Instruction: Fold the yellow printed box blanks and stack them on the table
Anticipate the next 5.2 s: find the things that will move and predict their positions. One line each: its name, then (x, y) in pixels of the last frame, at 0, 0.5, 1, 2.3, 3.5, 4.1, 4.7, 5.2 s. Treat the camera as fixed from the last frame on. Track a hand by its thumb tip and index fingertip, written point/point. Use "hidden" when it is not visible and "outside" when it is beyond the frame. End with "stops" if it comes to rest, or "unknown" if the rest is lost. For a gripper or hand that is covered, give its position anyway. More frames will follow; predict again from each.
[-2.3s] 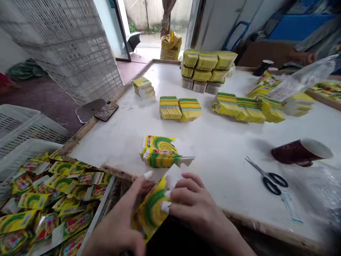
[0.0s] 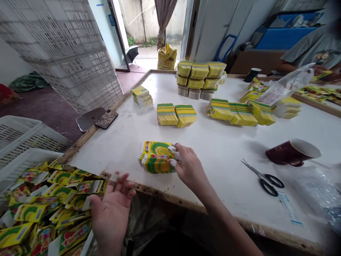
yellow printed box blank: (159, 149) (136, 187) (136, 198) (153, 196) (169, 196) (160, 198) (70, 196) hidden
yellow printed box blank: hidden (160, 150) (160, 150) (160, 150) (160, 150) (160, 150) (160, 150) (149, 169)
left hand: (87, 195)/(117, 173) (111, 216)/(136, 176) (118, 205)/(144, 181) (128, 193)/(136, 183) (171, 212)/(168, 183) (162, 211)/(161, 184) (58, 218)/(105, 169) (117, 199)/(134, 174)
right hand: (176, 160)/(171, 148) (157, 195)/(157, 170) (143, 225)/(144, 200) (169, 204)/(162, 206) (164, 204)/(163, 175) (170, 209)/(162, 201) (176, 165)/(175, 154) (164, 180)/(163, 162)

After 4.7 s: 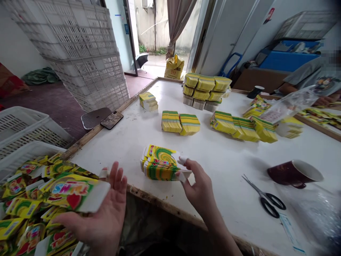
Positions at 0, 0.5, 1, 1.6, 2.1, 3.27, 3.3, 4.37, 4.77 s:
yellow printed box blank: (164, 156) (152, 175) (152, 197) (169, 216) (176, 209) (93, 205) (81, 203) hidden hidden
yellow printed box blank: hidden (163, 155) (163, 155) (163, 155) (163, 155) (163, 155) (163, 155) (149, 199) (156, 192)
left hand: (63, 215)/(109, 170) (120, 202)/(137, 178) (149, 201)/(150, 192) (173, 233)/(171, 195) (171, 219)/(173, 197) (87, 228)/(111, 178) (67, 228)/(106, 176) unknown
right hand: (179, 174)/(179, 162) (166, 188)/(166, 169) (156, 216)/(158, 205) (176, 213)/(177, 197) (170, 209)/(168, 182) (175, 189)/(178, 167) (177, 181)/(178, 164) (157, 220)/(157, 197) (169, 206)/(164, 203)

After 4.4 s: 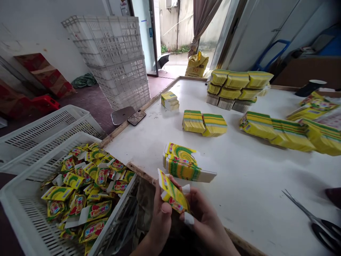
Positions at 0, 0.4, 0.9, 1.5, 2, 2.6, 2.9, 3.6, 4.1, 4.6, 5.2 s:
yellow printed box blank: (173, 192) (181, 187) (185, 188) (185, 189) (187, 191) (187, 200) (184, 208) (194, 203) (188, 203) (187, 202) (190, 196)
right hand: (180, 213)/(179, 192) (192, 203)/(186, 199) (195, 202)/(192, 202) (200, 209)/(189, 187) (198, 213)/(188, 188) (204, 206)/(199, 208) (199, 216)/(191, 223) (198, 195)/(193, 186) (191, 209)/(185, 190) (194, 213)/(187, 206) (198, 192)/(190, 184)

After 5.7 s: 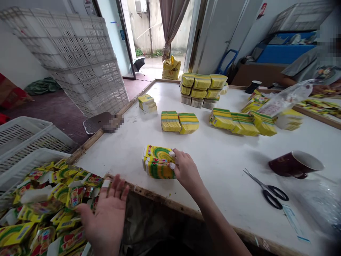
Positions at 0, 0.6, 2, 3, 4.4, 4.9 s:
yellow printed box blank: (160, 154) (130, 197) (172, 197) (169, 197) (166, 195) (163, 197)
left hand: (75, 201)/(109, 177) (114, 200)/(136, 184) (171, 208)/(166, 185) (168, 207)/(160, 186) (161, 204)/(159, 185) (164, 208)/(160, 188)
right hand: (175, 162)/(171, 151) (147, 220)/(148, 191) (175, 188)/(165, 186) (177, 195)/(172, 202) (178, 197)/(171, 177) (172, 207)/(165, 192)

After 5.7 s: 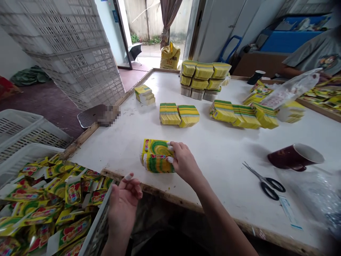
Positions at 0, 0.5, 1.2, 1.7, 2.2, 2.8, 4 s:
yellow printed box blank: (158, 148) (131, 194) (158, 179) (158, 191) (167, 196) (175, 200) (164, 194)
left hand: (114, 183)/(132, 174) (112, 201)/(136, 184) (150, 187)/(154, 182) (144, 191)/(147, 181) (174, 211)/(164, 179) (174, 217)/(171, 182) (163, 204)/(162, 185)
right hand: (174, 157)/(168, 146) (144, 223)/(145, 196) (168, 190)/(165, 187) (180, 191)/(170, 195) (179, 200)/(169, 198) (174, 186)/(169, 176) (174, 199)/(166, 197)

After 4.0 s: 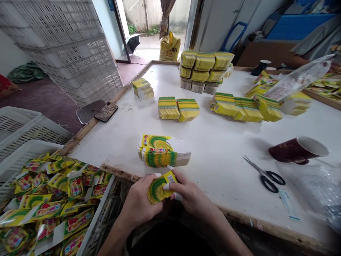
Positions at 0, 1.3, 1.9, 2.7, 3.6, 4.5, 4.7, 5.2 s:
yellow printed box blank: (162, 188) (91, 187) stops
yellow printed box blank: (158, 144) (156, 143) (129, 190) (158, 197) (165, 186) (164, 190) (160, 191) (160, 188)
left hand: (161, 197)/(160, 178) (109, 177)/(129, 165) (107, 201)/(135, 178) (165, 220)/(164, 181) (171, 195)/(156, 176) (165, 198)/(159, 178) stops
right hand: (172, 192)/(164, 190) (172, 152)/(166, 140) (141, 220)/(144, 190) (166, 197)/(159, 199) (174, 179)/(178, 163) (168, 194)/(160, 174) (165, 201)/(156, 185) (167, 193)/(161, 191)

